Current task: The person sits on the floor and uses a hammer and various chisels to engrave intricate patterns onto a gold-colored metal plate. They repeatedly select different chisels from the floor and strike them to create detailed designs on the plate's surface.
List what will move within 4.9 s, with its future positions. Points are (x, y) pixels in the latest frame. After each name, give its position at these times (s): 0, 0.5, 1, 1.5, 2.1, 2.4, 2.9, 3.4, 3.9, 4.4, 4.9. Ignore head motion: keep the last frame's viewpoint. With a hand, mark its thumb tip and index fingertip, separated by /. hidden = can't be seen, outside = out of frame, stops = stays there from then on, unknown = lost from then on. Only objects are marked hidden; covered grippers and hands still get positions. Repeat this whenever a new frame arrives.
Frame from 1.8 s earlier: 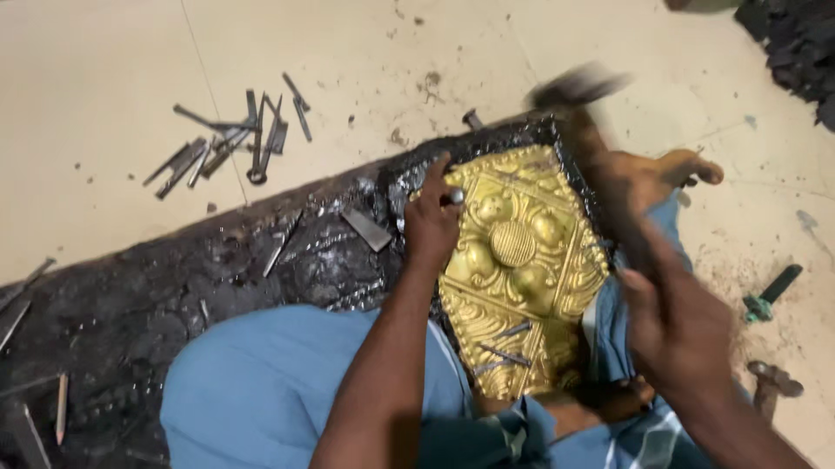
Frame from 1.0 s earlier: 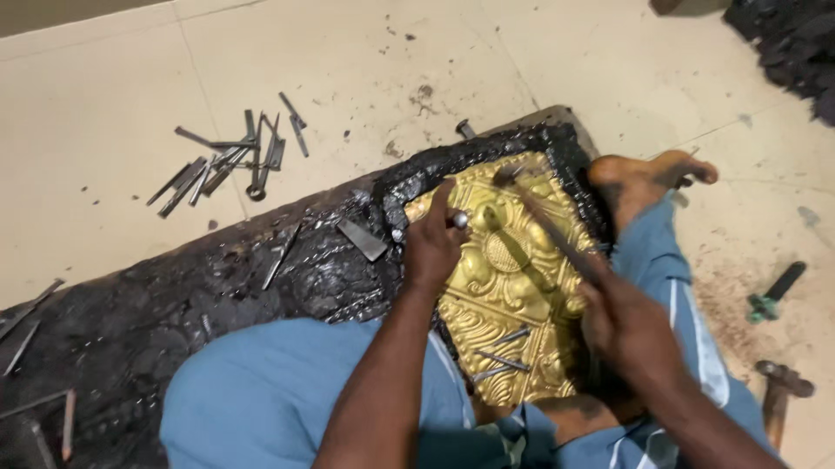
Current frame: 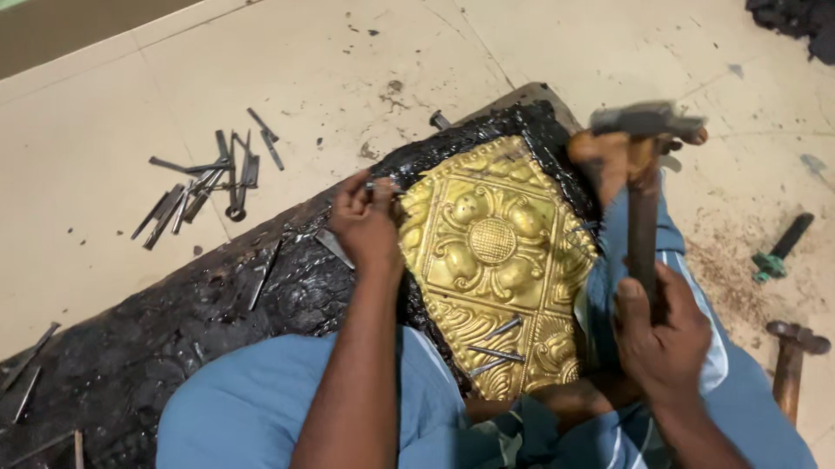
hammer with dark wooden handle: (642, 208) (627, 235) (604, 209) (599, 195) (640, 196) (747, 156) (652, 197) (587, 225) (619, 220) (569, 232) (667, 188)
thick steel chisel with round head: (378, 190) (459, 162) (507, 162) (505, 168) (511, 170) (509, 177) (515, 172) (518, 187) stops
left hand: (390, 185)/(372, 171) (472, 165)/(467, 148) (510, 172)/(510, 154) (508, 172)/(512, 135) (514, 182)/(521, 138) (513, 187)/(519, 142) (517, 182)/(530, 144) (513, 173)/(538, 143) (522, 188)/(527, 170) (513, 187)/(532, 140) (512, 190)/(532, 149)
right hand: (626, 291)/(631, 272) (615, 286)/(623, 263) (614, 279)/(621, 245) (632, 264)/(630, 244) (681, 249)/(670, 245) (668, 263)/(671, 236) (674, 280)/(696, 265) (586, 292)/(591, 274) (600, 286)/(610, 264) (590, 296)/(596, 275) (630, 289)/(641, 262)

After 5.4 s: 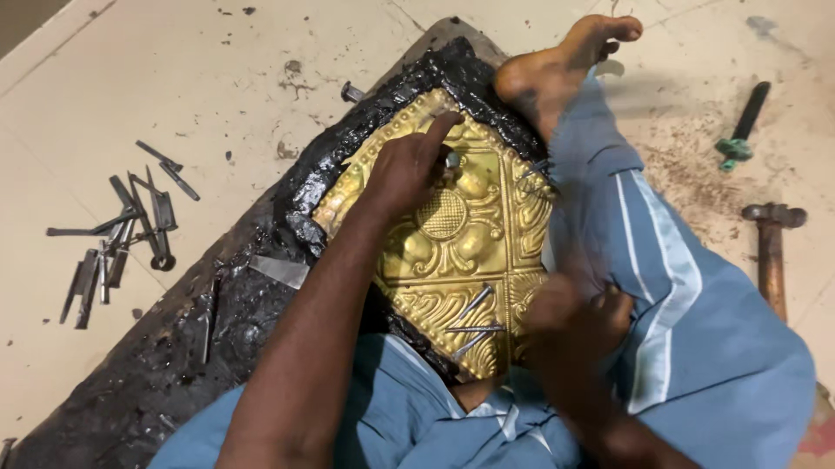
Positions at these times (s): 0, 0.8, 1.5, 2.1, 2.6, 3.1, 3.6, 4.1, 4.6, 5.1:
hammer with dark wooden handle: (571, 215) (536, 205) (566, 235) (569, 207) (727, 168) (508, 211) (558, 218) (535, 230) (568, 217) (559, 251)
thick steel chisel with round head: (451, 162) (461, 171) (461, 187) (423, 134) (444, 155) (445, 169) (455, 173) (456, 180) (364, 154) (347, 203)
left hand: (440, 172)/(461, 119) (453, 170)/(473, 141) (454, 179)/(476, 151) (435, 141)/(435, 114) (446, 163)/(451, 118) (454, 170)/(459, 122) (451, 179)/(468, 137) (449, 183)/(468, 146) (392, 153)/(367, 113) (364, 243)/(360, 226)
right hand: (553, 273)/(565, 235) (544, 309)/(560, 275) (526, 317)/(546, 283) (550, 298)/(562, 266) (546, 259)/(553, 216) (529, 283)/(536, 264) (525, 300)/(533, 266) (515, 318)/(529, 284) (562, 305)/(568, 267) (553, 307)/(557, 265)

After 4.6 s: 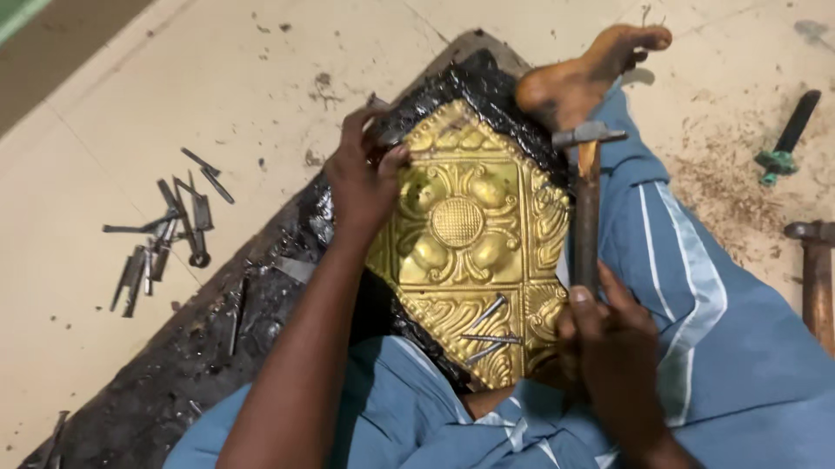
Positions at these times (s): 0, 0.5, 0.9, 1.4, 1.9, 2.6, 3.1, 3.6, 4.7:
hammer with dark wooden handle: (587, 215) (578, 250) (587, 256) (577, 255) (573, 241) (553, 222) (576, 222) (582, 237) (577, 248)
thick steel chisel with round head: (382, 149) (366, 197) (354, 231) stops
bunch of nail-like steel punches: (489, 335) (489, 335) hidden hidden hidden (291, 268) (289, 246) stops
thin dark steel chisel: (218, 186) (218, 186) (218, 186) (218, 186) (218, 186) (218, 186) (218, 186) (203, 158) (329, 237)
left hand: (407, 147)/(382, 108) (378, 235)/(375, 218) (526, 341)/(527, 320) (527, 345)/(530, 334) (340, 262)/(320, 234) (295, 277)/(277, 258) (162, 290)/(144, 276) (231, 167)/(193, 146) (343, 244)/(330, 221)
right hand: (576, 305)/(586, 267) (568, 308)/(576, 265) (579, 303)/(579, 267) (574, 300)/(568, 276) (568, 286)/(565, 267) (544, 270)/(547, 263) (552, 260)/(562, 246) (567, 298)/(579, 273) (568, 300)/(571, 267)

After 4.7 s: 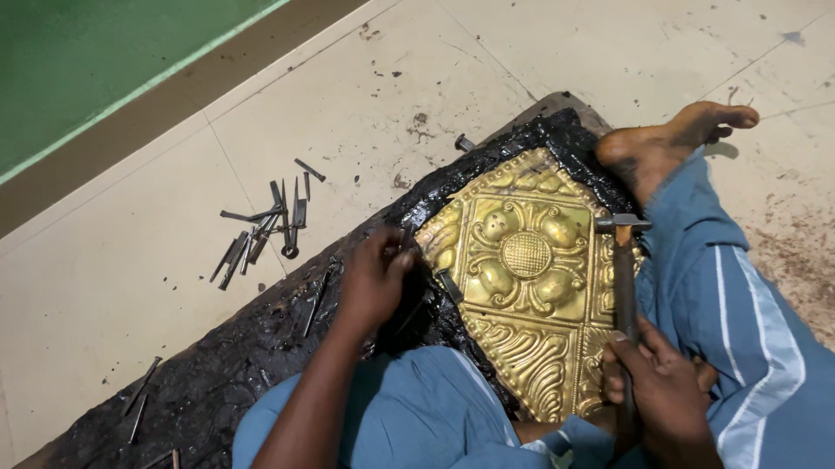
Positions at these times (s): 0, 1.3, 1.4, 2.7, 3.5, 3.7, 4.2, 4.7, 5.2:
hammer with dark wooden handle: (625, 293) (531, 215) (586, 189) (539, 196) (655, 191) (545, 211) (592, 193) (601, 191) (536, 229)
thin dark steel chisel: (398, 249) (473, 191) (470, 190) (469, 191) (471, 195) (472, 193) (474, 197) (478, 199) (477, 204)
left hand: (406, 259)/(398, 238) (479, 204)/(485, 195) (477, 201)/(485, 195) (472, 200)/(478, 200) (470, 210)/(478, 205) (470, 203)/(478, 194) (472, 209)/(479, 201) (472, 211)/(479, 203) (478, 208)/(483, 197)
right hand: (612, 342)/(617, 312) (570, 298)/(572, 251) (596, 289)/(612, 239) (584, 278)/(587, 223) (603, 282)/(625, 234) (592, 298)/(601, 251) (615, 297)/(637, 253) (608, 285)/(621, 242) (588, 309)/(586, 267)

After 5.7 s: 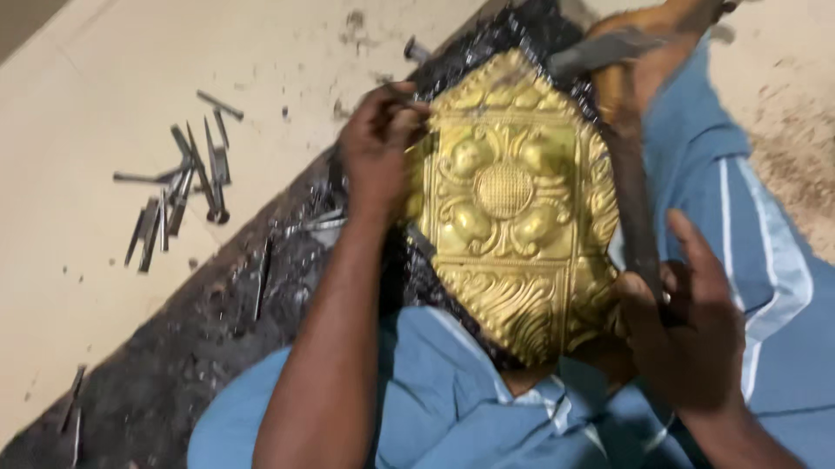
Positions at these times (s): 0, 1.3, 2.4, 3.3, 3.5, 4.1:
hammer with dark wooden handle: (629, 163) (537, 179) (562, 151) (539, 159) (504, 189) (515, 173)
thin dark steel chisel: (410, 106) (453, 145) (439, 142) (437, 149) (435, 150) (437, 144)
left hand: (409, 116)/(408, 96) (439, 158)/(457, 141) (443, 152)/(442, 132) (440, 154)/(439, 155) (439, 159)/(439, 144) (446, 153)/(445, 145)
right hand: (624, 283)/(655, 227) (608, 275)/(610, 229) (587, 256)/(595, 204) (576, 251)/(583, 198) (572, 264)/(567, 216) (593, 256)/(594, 220)

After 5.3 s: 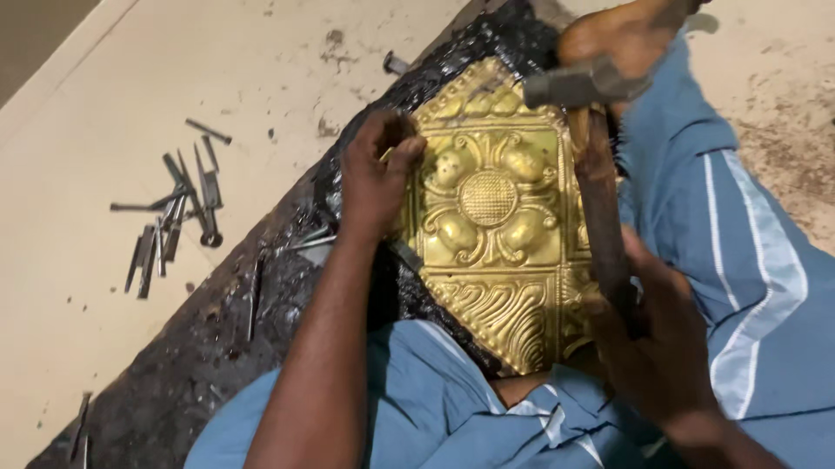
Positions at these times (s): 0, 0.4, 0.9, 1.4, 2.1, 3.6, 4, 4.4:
hammer with dark wooden handle: (598, 189) (548, 181) (642, 160) (515, 191) (535, 183) (550, 199) (538, 191) (604, 155)
thin dark steel chisel: (402, 133) (433, 145) (434, 147) (434, 150) (437, 153) (443, 171) (442, 158) (449, 148)
left hand: (416, 141)/(408, 126) (431, 161)/(441, 138) (428, 165)/(439, 150) (431, 160)/(439, 145) (437, 156)/(445, 143) (442, 175)/(446, 153) (447, 162)/(449, 142) (447, 177)/(450, 150)
right hand: (595, 292)/(629, 229) (581, 287)/(595, 224) (605, 264)/(626, 225) (582, 273)/(580, 224) (584, 265)/(595, 212) (604, 285)/(611, 255) (591, 282)/(603, 228) (611, 286)/(635, 231)

